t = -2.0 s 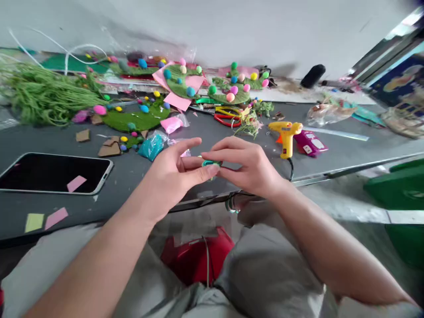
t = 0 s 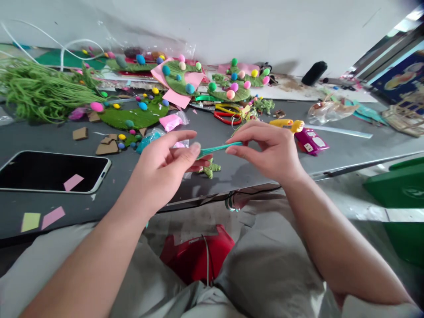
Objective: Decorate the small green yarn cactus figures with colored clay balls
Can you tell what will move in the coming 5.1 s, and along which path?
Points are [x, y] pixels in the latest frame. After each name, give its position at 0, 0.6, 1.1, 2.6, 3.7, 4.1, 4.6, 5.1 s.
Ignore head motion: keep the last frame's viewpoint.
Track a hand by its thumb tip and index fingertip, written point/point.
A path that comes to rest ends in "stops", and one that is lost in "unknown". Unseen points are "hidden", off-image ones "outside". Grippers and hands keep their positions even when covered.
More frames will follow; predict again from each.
small piece of teal-green clay: [217, 148] [213, 158] [217, 159] hidden [204, 151] [207, 153] [203, 151] [211, 146]
left hand: [207, 143]/[200, 136] [210, 150]/[201, 137] [220, 159]/[206, 137] [215, 153]/[201, 132] [195, 133]/[202, 134] [209, 146]/[202, 135] [192, 128]/[206, 134] [204, 140]/[203, 130]
right hand: [226, 151]/[226, 146] [217, 159]/[217, 156] [211, 162]/[199, 161] [208, 159]/[202, 159] [217, 148]/[214, 142] [207, 158]/[200, 155] [212, 150]/[205, 139] [220, 137]/[220, 139]

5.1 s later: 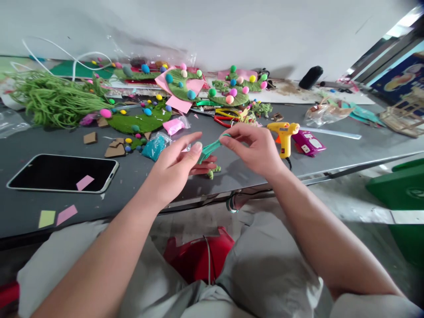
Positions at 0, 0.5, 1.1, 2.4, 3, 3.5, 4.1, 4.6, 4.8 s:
small piece of teal-green clay: [211, 148] [207, 151] [208, 152] [210, 140] [209, 144] [205, 144] [201, 150] [204, 150] [204, 146]
left hand: [205, 142]/[204, 133] [216, 155]/[208, 137] [216, 157]/[207, 135] [212, 159]/[197, 125] [222, 167]/[201, 127] [219, 165]/[203, 127] [217, 164]/[202, 128] [219, 168]/[203, 128] [212, 156]/[203, 131]
right hand: [220, 140]/[220, 142] [206, 152]/[206, 153] [206, 150]/[209, 153] [220, 125]/[221, 125] [212, 137]/[211, 128] [205, 141]/[205, 131] [198, 150]/[197, 139] [197, 156]/[195, 142] [198, 151]/[194, 146]

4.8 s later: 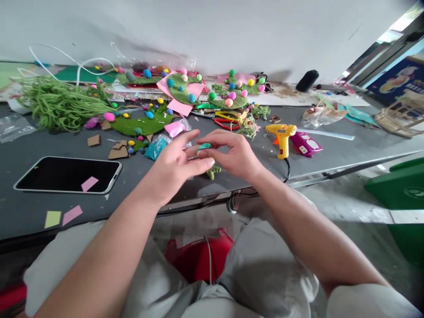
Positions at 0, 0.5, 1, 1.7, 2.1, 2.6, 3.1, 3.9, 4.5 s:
small piece of teal-green clay: [204, 148] [234, 123] [208, 149] [208, 159] [214, 162] [217, 159] [221, 157] [227, 145] [221, 149]
left hand: [212, 157]/[204, 133] [163, 112]/[205, 132] [153, 110]/[208, 129] [214, 152]/[213, 156] [213, 148]/[214, 152] [221, 156]/[218, 154] [227, 163]/[227, 150] [226, 162]/[218, 148] [223, 158]/[215, 149]
right hand: [199, 152]/[194, 147] [233, 117]/[220, 122] [205, 149]/[203, 128] [203, 168]/[202, 138] [217, 169]/[211, 158] [221, 176]/[210, 159] [221, 159]/[217, 155] [240, 133]/[238, 134] [231, 132]/[232, 140]

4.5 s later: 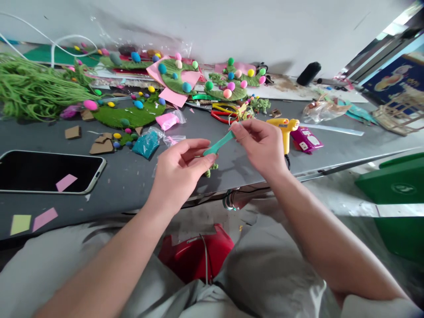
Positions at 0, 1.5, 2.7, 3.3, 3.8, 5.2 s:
right hand: [231, 125]/[231, 135] [205, 153]/[203, 150] [206, 150]/[208, 154] [204, 153]/[210, 158] [208, 145]/[207, 149] [231, 112]/[230, 130]

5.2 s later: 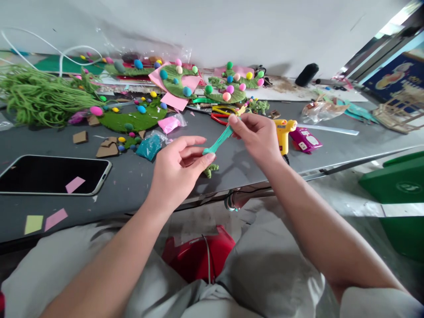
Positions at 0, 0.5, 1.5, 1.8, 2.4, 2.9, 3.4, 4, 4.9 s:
small piece of teal-green clay: [219, 141] [217, 146] [214, 145] [214, 144] [214, 144] [211, 148] [209, 145] [207, 145] [224, 124]
left hand: [219, 156]/[207, 142] [216, 153]/[204, 141] [222, 157]/[208, 143] [220, 155]/[206, 139] [221, 157]/[205, 138] [216, 153]/[204, 141] [215, 159]/[202, 137] [216, 154]/[206, 138] [182, 122]/[197, 133]
right hand: [230, 116]/[229, 132] [221, 124]/[223, 139] [200, 151]/[206, 156] [217, 128]/[217, 133] [220, 126]/[219, 132] [213, 132]/[215, 149] [220, 138]/[208, 145] [208, 152]/[201, 141] [218, 131]/[216, 124]

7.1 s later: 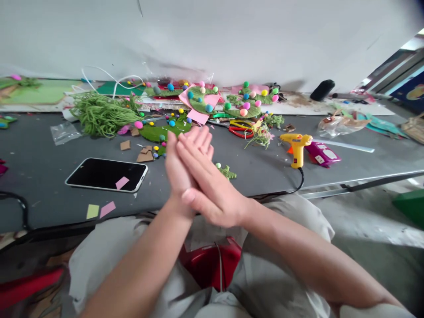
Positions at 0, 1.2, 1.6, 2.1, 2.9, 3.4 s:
small piece of teal-green clay: hidden [207, 164] [224, 159] [235, 163] [236, 167] [235, 163]
left hand: [169, 126]/[197, 122] [200, 140]/[206, 139] [215, 146]/[225, 146] [240, 155]/[236, 160] [240, 158]/[237, 161] [237, 155]/[236, 160]
right hand: [184, 200]/[177, 145] [198, 175]/[196, 143] [220, 164]/[217, 157] [237, 167]/[231, 160] stops

